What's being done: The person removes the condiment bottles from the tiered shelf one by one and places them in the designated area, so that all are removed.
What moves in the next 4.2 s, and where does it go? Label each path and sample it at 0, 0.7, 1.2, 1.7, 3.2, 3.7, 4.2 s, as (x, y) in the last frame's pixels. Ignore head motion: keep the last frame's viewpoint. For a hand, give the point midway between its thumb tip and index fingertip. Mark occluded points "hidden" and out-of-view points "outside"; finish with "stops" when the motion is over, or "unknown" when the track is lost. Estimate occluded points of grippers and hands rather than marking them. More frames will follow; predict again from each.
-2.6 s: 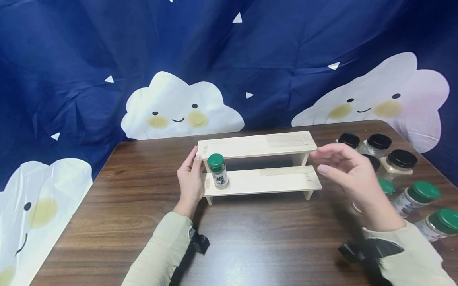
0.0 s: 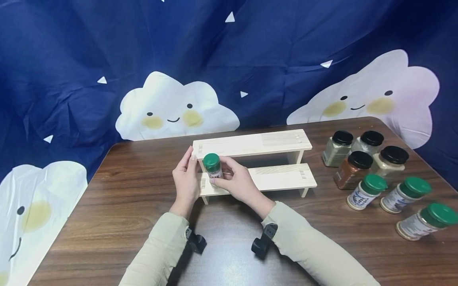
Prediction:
green-capped spice bottle: (213, 169) (226, 167) (250, 164) (269, 169) (364, 209) (382, 215) (385, 214)
right hand: (217, 169) (228, 165) (252, 164) (271, 168) (365, 207) (383, 212) (384, 212)

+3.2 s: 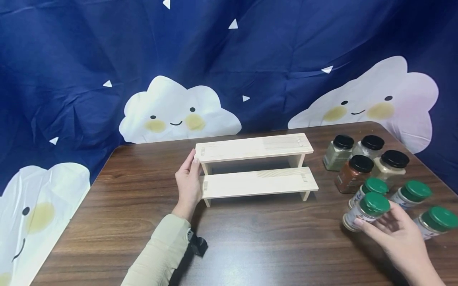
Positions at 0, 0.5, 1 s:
green-capped spice bottle: (366, 212) (384, 218) (386, 218)
right hand: (366, 210) (384, 216) (385, 215)

